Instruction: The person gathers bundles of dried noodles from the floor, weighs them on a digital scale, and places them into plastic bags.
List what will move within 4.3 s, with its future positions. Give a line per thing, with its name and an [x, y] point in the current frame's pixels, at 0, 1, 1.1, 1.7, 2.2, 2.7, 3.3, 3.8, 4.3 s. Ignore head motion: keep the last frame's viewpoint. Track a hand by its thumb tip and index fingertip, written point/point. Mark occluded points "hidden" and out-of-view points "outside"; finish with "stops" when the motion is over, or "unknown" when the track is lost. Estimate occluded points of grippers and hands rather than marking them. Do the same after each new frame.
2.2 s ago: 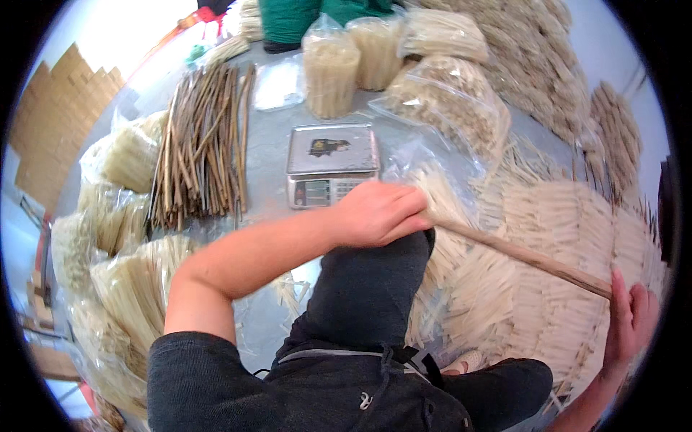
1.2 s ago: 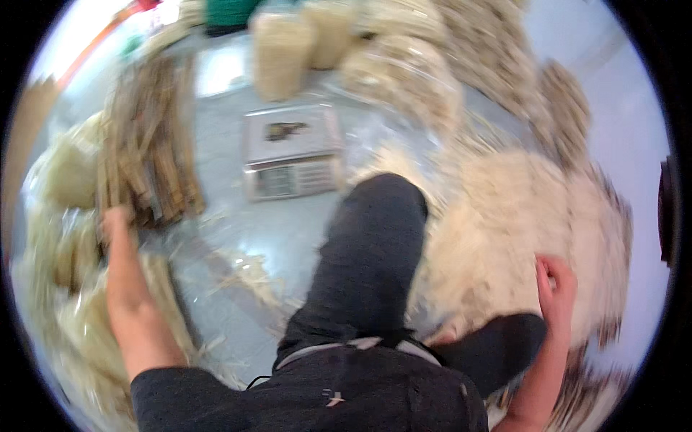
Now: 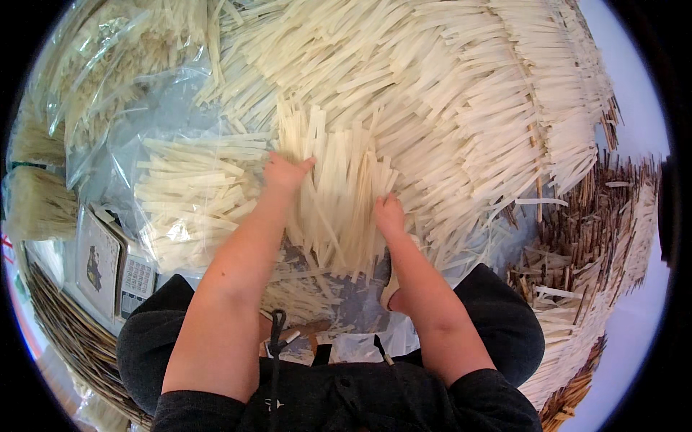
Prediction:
bundle of dried flat noodles: [336, 192] [335, 203] [334, 199] [339, 198] [337, 205] [337, 209] [343, 210] [338, 214] [348, 213]
left hand: [313, 162]/[267, 155] [339, 206]/[319, 187] [336, 206]/[314, 191] [342, 204]/[312, 189] [339, 202]/[301, 181] [335, 189]/[297, 177] [328, 188]/[306, 169] [323, 182]/[311, 168] [325, 181]/[306, 174]
right hand: [376, 199]/[384, 198] [360, 127]/[366, 131] [341, 109]/[349, 114] [313, 110]/[319, 113] [299, 131]/[305, 128] [292, 130]/[297, 117] [351, 44]/[349, 49] [321, 141]/[330, 126] [322, 102]/[326, 95]

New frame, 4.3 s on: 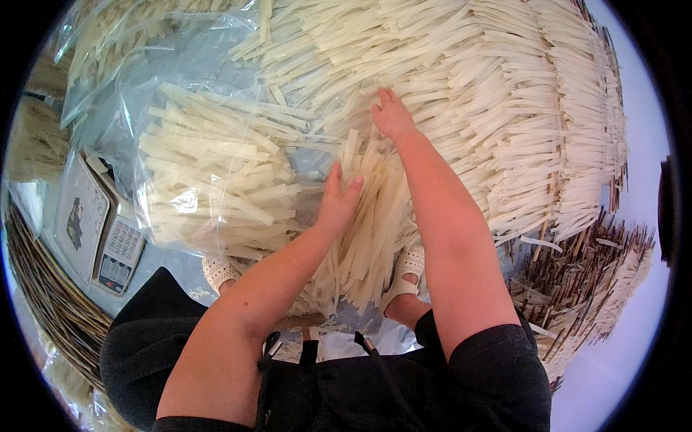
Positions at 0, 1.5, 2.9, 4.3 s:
bundle of dried flat noodles: [369, 216] [403, 187] [208, 155] [213, 184]
clear plastic bag of noodles: [210, 167] [210, 167] [161, 188] [167, 179]
left hand: [352, 179]/[330, 167] [406, 153]/[383, 158] [221, 200]/[215, 182] [150, 160]/[158, 156]
right hand: [365, 97]/[368, 90] [391, 205]/[397, 174] [242, 190]/[248, 134] [257, 225]/[236, 179]

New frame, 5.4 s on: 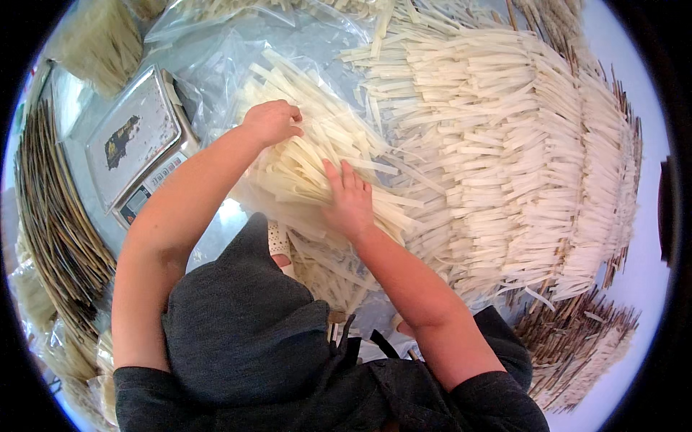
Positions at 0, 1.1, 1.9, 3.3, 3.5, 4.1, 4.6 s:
bundle of dried flat noodles: [322, 164] [314, 133] [326, 112] hidden hidden hidden hidden
clear plastic bag of noodles: [292, 130] [276, 100] [297, 119] [302, 110] [302, 115] [301, 131] [296, 129]
left hand: [301, 119]/[295, 114] [333, 152]/[325, 150] [258, 96]/[249, 71] [319, 175]/[316, 155] [316, 183]/[319, 163] [241, 85]/[236, 70] [221, 79]/[228, 81]
right hand: [332, 206]/[330, 161] [304, 148]/[313, 103] [327, 139]/[332, 91] [433, 190]/[433, 180] [419, 180]/[418, 173] [405, 107]/[411, 99] [422, 169]/[413, 172]

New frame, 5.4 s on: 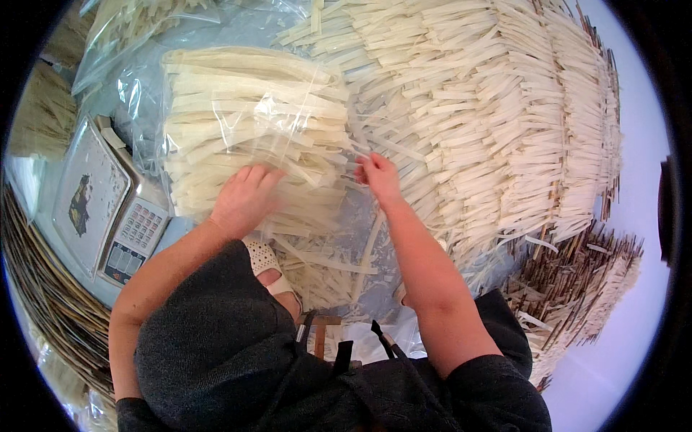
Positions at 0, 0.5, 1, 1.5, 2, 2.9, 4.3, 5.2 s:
clear plastic bag of noodles: [251, 135] [250, 136] [250, 137] [252, 134] [251, 128] [247, 116] [246, 136] [223, 126]
left hand: [276, 200]/[280, 171] [265, 197]/[272, 167] [246, 193]/[256, 163] [229, 189]/[242, 158] [253, 198]/[261, 172] [256, 179]/[256, 168] [247, 167]/[246, 159] [262, 176]/[262, 160]
right hand: [359, 163]/[357, 160] [395, 196]/[391, 190] [423, 207]/[424, 192] [353, 160]/[344, 141] [339, 152]/[338, 124] [392, 161]/[395, 151] [399, 261]/[401, 247] [287, 179]/[295, 149]

